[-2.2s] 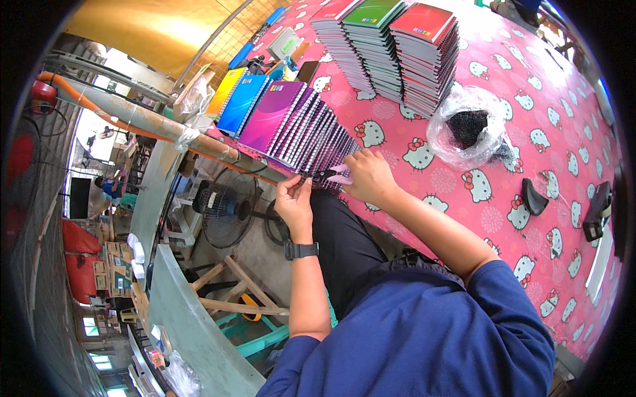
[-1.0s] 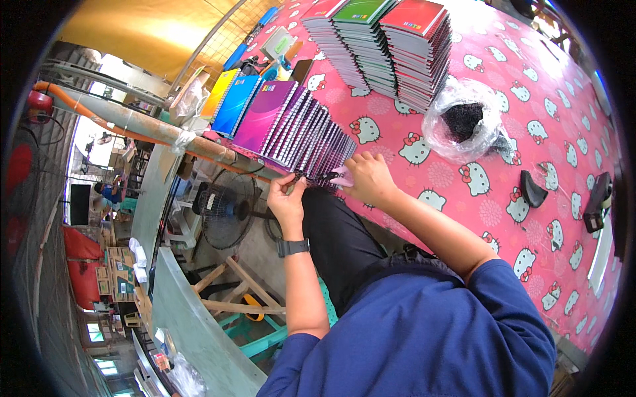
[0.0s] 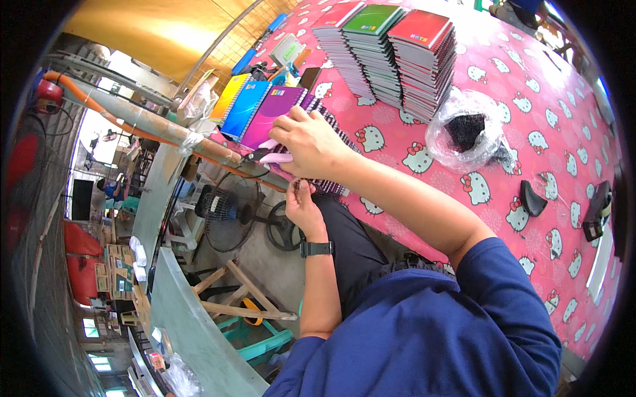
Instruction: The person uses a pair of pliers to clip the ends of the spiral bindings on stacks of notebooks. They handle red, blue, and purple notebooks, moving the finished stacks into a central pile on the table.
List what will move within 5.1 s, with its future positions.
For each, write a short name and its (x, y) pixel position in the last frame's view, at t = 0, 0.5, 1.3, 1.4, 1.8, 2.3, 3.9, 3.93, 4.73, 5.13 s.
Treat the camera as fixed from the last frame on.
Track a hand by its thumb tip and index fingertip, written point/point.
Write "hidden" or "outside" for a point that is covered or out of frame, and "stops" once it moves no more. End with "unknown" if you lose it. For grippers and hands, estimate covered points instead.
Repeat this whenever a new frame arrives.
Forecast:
pink-handled pliers: (266, 154) (340, 226) (342, 179) (341, 181) (341, 184) (343, 184) (356, 188) (359, 186) (426, 206) (396, 213)
left hand: (302, 180)/(301, 176) (406, 151)/(403, 138) (323, 185)/(315, 183) (322, 185)/(315, 183) (321, 187)/(315, 183) (320, 187)/(315, 184) (319, 193)/(313, 188) (317, 194)/(311, 188) (391, 186)/(388, 179) (341, 192)/(320, 192)
right hand: (276, 162)/(274, 137) (337, 225)/(339, 182) (351, 189)/(356, 172) (350, 190)/(354, 171) (347, 195)/(353, 180) (350, 192)/(357, 178) (361, 201)/(366, 191) (362, 200)/(368, 190) (420, 219)/(426, 209) (397, 223)/(399, 209)

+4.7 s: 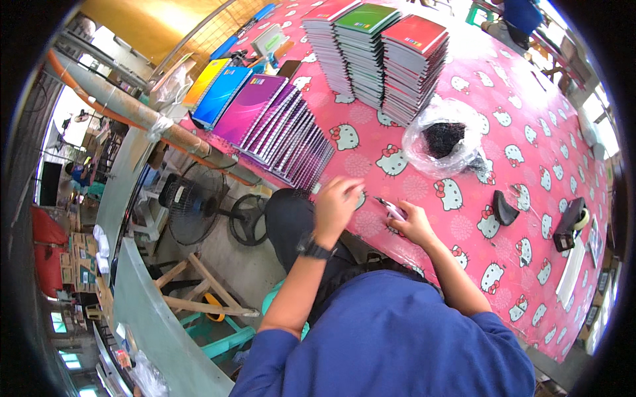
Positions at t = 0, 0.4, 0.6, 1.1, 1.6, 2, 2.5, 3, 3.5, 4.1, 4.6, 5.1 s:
pink-handled pliers: (393, 209) (362, 215) (353, 208) (315, 190) (321, 189) (318, 189) (323, 188) (320, 193) (321, 191) (353, 193) stops
left hand: (359, 188)/(356, 182) (306, 192)/(284, 192) (300, 193)/(287, 193) (297, 195)/(289, 192) (298, 196)/(288, 192) (297, 196)/(288, 195) (299, 195)/(290, 195) (299, 194)/(290, 196) (300, 195)/(291, 197) (297, 196)/(290, 198) (420, 137)/(408, 113) (295, 204)/(285, 200)
right hand: (386, 222)/(393, 212) (363, 226)/(365, 212) (352, 218)/(356, 206) (318, 196)/(325, 183) (327, 201)/(328, 182) (327, 200)/(327, 181) (328, 197)/(330, 182) (320, 197)/(328, 187) (328, 201)/(330, 184) (355, 202)/(359, 187) (374, 206)/(380, 193) (351, 202)/(357, 190)

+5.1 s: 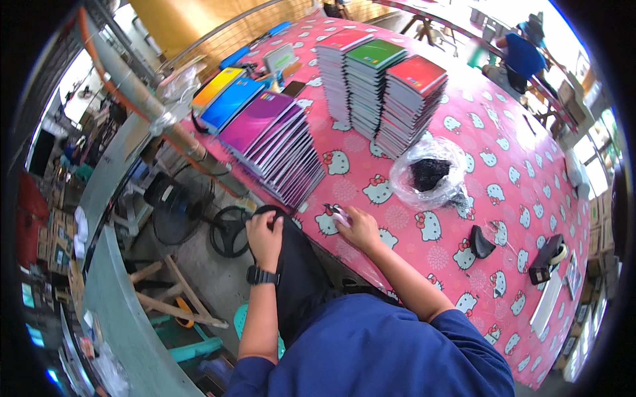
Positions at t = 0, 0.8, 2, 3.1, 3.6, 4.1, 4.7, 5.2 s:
pink-handled pliers: (340, 215) (314, 211) (312, 211) (314, 212) (309, 212) (332, 222) (387, 227) (294, 167)
left hand: (285, 220)/(276, 214) (293, 213)/(287, 212) (295, 215)/(289, 211) (295, 215)/(287, 211) (295, 214)/(288, 211) (294, 219)/(287, 218) (371, 165)/(373, 144) (222, 159)/(227, 140)
right hand: (338, 225)/(344, 215) (319, 221)/(324, 206) (320, 220)/(324, 207) (320, 220)/(324, 205) (318, 220)/(323, 217) (336, 233)/(341, 216) (377, 234)/(374, 230) (300, 187)/(302, 153)

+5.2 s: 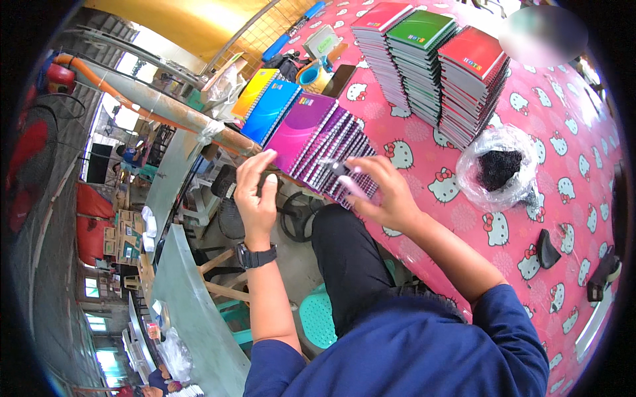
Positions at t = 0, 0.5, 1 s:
pink-handled pliers: (346, 176) (353, 111) (341, 182)
left hand: (268, 173)/(270, 153) (268, 155)/(268, 146) (293, 177)/(292, 156)
right hand: (355, 197)/(354, 160) (351, 133)/(350, 104) (349, 199)/(342, 167)

